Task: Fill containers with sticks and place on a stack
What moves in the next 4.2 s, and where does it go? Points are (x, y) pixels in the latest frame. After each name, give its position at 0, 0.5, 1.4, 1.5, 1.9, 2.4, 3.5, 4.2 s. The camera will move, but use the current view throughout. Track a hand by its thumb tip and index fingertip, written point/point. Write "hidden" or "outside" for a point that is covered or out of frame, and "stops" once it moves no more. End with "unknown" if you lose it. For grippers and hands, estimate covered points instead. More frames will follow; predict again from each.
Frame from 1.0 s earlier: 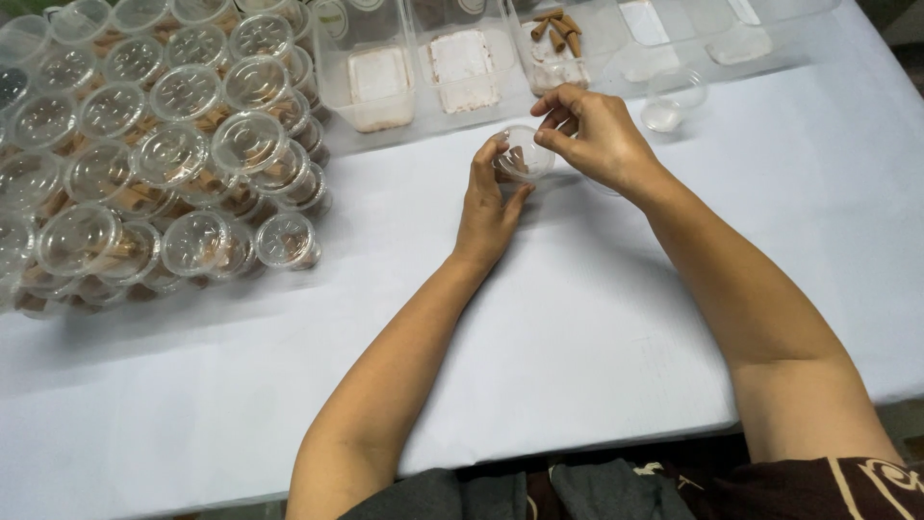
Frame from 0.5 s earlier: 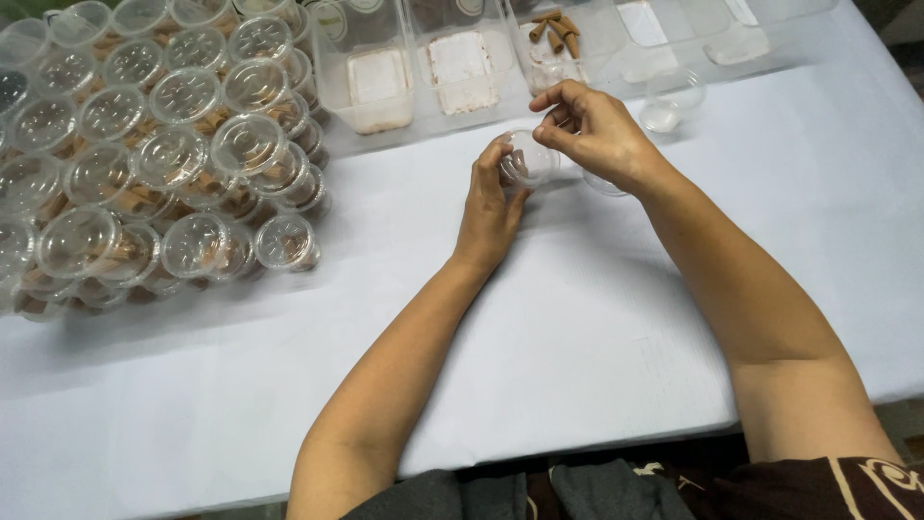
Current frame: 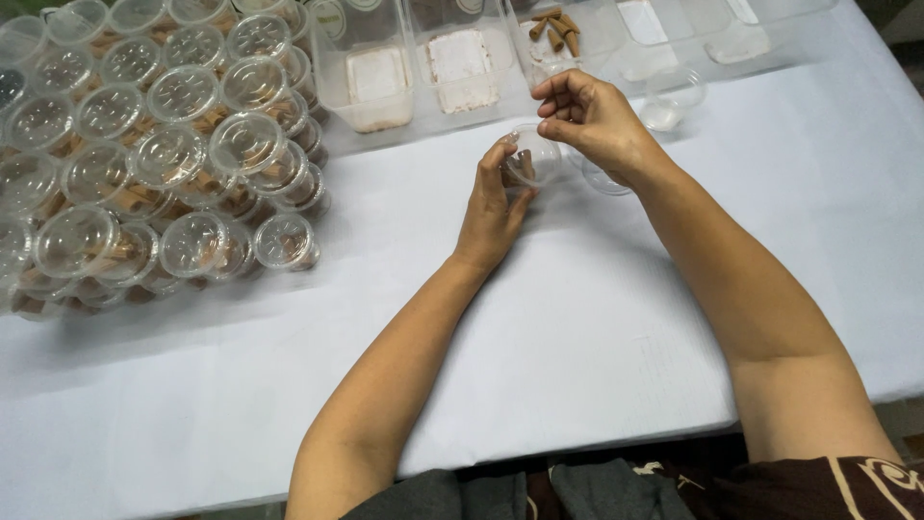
clear plastic cup with brown cones: (527, 160) (517, 159) (515, 167) (515, 169) (505, 169) (499, 161) (496, 160) (518, 161)
clear round plastic lid: (534, 149) (520, 150) (515, 160) (515, 162) (503, 160) (498, 151) (494, 152) (521, 151)
left hand: (530, 191)/(511, 143) (523, 186)/(496, 139) (514, 170)/(497, 151) (514, 171)/(499, 151) (479, 159)/(491, 133) (471, 156)/(466, 122) (467, 152)/(476, 128) (529, 184)/(496, 131)
right hand: (540, 129)/(536, 97) (536, 135)/(524, 126) (523, 135)/(517, 139) (524, 137)/(520, 142) (522, 150)/(500, 117) (520, 144)/(503, 93) (514, 153)/(494, 125) (540, 130)/(543, 134)

